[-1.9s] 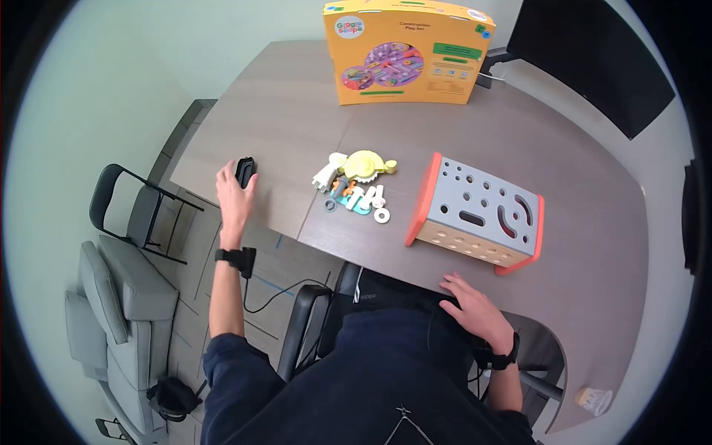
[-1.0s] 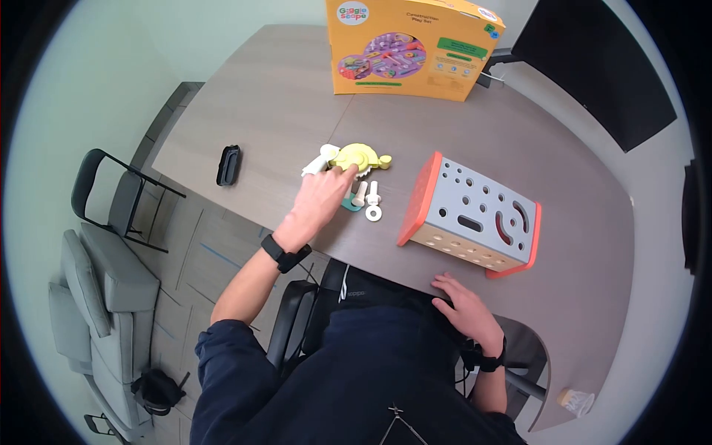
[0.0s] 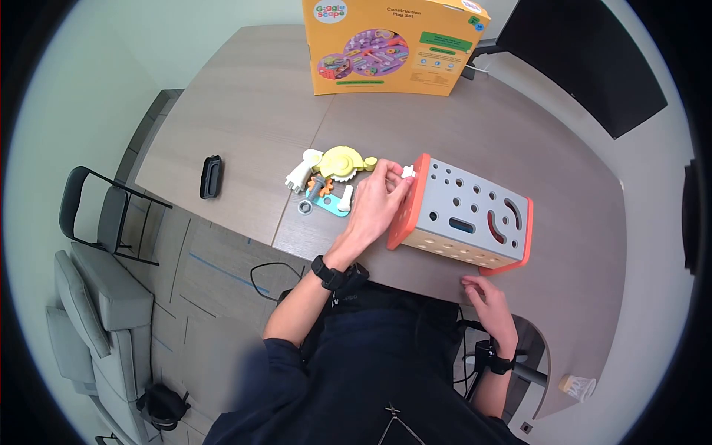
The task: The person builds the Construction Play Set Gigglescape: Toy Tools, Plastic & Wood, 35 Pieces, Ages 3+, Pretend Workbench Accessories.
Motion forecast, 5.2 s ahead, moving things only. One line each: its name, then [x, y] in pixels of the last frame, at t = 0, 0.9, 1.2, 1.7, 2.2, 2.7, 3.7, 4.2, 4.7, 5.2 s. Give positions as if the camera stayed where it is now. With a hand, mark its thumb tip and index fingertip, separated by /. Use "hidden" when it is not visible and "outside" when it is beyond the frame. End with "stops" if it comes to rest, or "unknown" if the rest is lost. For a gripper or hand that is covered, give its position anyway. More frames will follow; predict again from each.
wooden toy toolbox with red ends: [463, 214] [463, 214] [463, 214] [474, 200] [479, 198] [469, 213] [462, 214] stops
white toy bolt: [408, 172] [338, 187] [339, 188] [341, 190] stops
white toy nut: [362, 218] [362, 218] [362, 218] [362, 218] [362, 218] [363, 217] [364, 217] [406, 255] [430, 235] [438, 235]
left hand: [410, 179]/[398, 175] [333, 175]/[325, 174] [336, 187]/[332, 182] [371, 203]/[395, 162] [405, 230]/[409, 168] [419, 211]/[408, 169] [358, 229]/[354, 222] [400, 270]/[397, 262] [339, 201]/[347, 187] [329, 190]/[336, 180]
right hand: [469, 289]/[466, 278] [477, 271]/[484, 278] [480, 268]/[482, 278] [518, 246]/[514, 256] [540, 229]/[532, 243] [521, 235]/[527, 209] [505, 245]/[500, 230] [411, 265]/[409, 252] [432, 243]/[433, 232] [441, 240]/[440, 231]

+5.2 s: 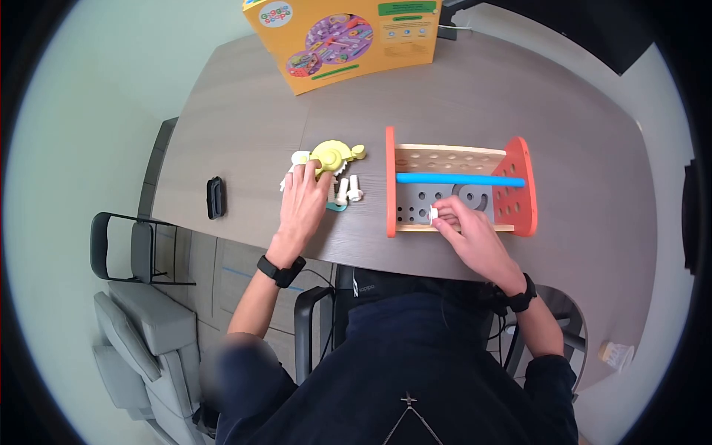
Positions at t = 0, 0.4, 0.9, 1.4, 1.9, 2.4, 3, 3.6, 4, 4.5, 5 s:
white toy bolt: [328, 188] [329, 187] [375, 210] [376, 211] [378, 215] stops
left hand: [321, 188]/[325, 177] [319, 182]/[317, 169] [368, 206]/[361, 208] [371, 202]/[366, 210] [362, 208]/[366, 217] [367, 215]/[371, 217] [369, 218]/[370, 217] [371, 222]/[373, 215] stops
right hand: [437, 220]/[437, 210] [427, 216]/[427, 208] [401, 214]/[401, 205] [399, 217]/[401, 211] [399, 218]/[402, 209] [403, 218]/[399, 205] [399, 219]/[401, 210] stops

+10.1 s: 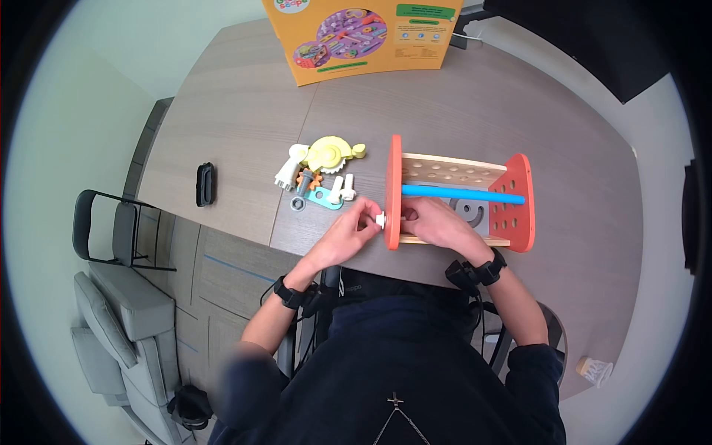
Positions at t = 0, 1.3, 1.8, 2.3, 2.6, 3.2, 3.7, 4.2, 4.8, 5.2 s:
wooden toy toolbox with red ends: [461, 199] [461, 199] [461, 199] [461, 199] [461, 199] [462, 192] [484, 174] [468, 177] [451, 176] [451, 173]
white toy bolt: [380, 220] [383, 220] [382, 219] [383, 219] [384, 219] [386, 210] [391, 176] [395, 137] [383, 139] [383, 139]
left hand: [379, 220]/[378, 215] [378, 221]/[379, 216] [379, 224]/[378, 214] [379, 225]/[377, 215] [380, 223]/[382, 203] [377, 179]/[388, 183] [392, 164]/[398, 145] [414, 213]/[392, 168] [395, 211]/[381, 169] [343, 207]/[347, 186]
right hand: [392, 224]/[397, 214] [394, 223]/[398, 215] [394, 222]/[396, 216] [396, 221]/[397, 216] [429, 227]/[426, 220] [549, 184]/[514, 193] [578, 198]/[541, 182] [547, 201]/[518, 183] [525, 202]/[501, 191] [526, 203]/[502, 190]

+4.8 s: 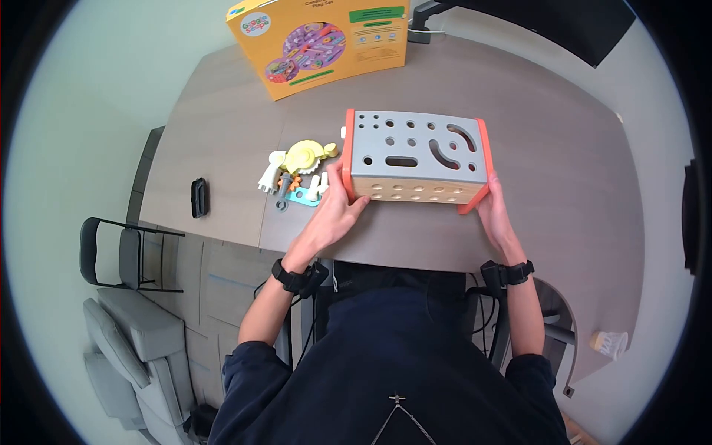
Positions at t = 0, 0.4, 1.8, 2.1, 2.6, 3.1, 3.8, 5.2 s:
white toy bolt: [314, 188] [316, 190] [333, 224] [336, 225] [346, 232] [350, 233] [357, 229] [366, 227]
orange toy gear: [289, 182] [289, 182] [289, 182] [289, 182] [289, 182] [290, 180] [304, 203] [341, 210]
grey toy bolt: [284, 186] [284, 186] [284, 186] [284, 186] [298, 190] [330, 193] stops
left hand: [365, 198]/[347, 160] [319, 201]/[320, 181] [322, 224]/[318, 219] [293, 208]/[291, 198] [297, 209]/[296, 196] [291, 196]/[287, 187] [290, 200]/[293, 202] [332, 213]/[330, 208]
right hand: [493, 171]/[470, 166] [494, 172]/[472, 166] [325, 235]/[319, 215] [327, 237]/[326, 222] [336, 242]/[334, 228] [340, 244]/[339, 230] [356, 239]/[348, 229] [369, 239]/[357, 227]

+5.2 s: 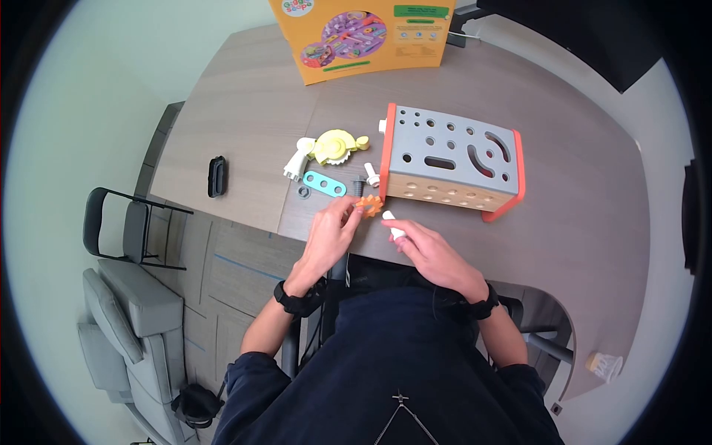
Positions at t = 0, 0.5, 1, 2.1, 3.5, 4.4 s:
wooden toy toolbox with red ends: [451, 160] [451, 160] [451, 160] [451, 160] [453, 160] [472, 173]
white toy bolt: [383, 126] [383, 126] [383, 126] [383, 126] [385, 126] [453, 118]
white toy bolt: [394, 226] [419, 224] [435, 211] [431, 198] [432, 198] [499, 162]
orange toy gear: [369, 206] [413, 209] [437, 208] [432, 194] [431, 189] hidden
left hand: [361, 208]/[358, 202] [405, 215]/[401, 201] [421, 216]/[427, 200] [428, 204]/[425, 167] [430, 203]/[431, 165] [424, 213]/[420, 177]
right hand: [399, 239]/[387, 225] [422, 233]/[423, 219] [432, 225]/[438, 200] [434, 205]/[430, 191] [470, 208]/[473, 170] [511, 202]/[490, 197]

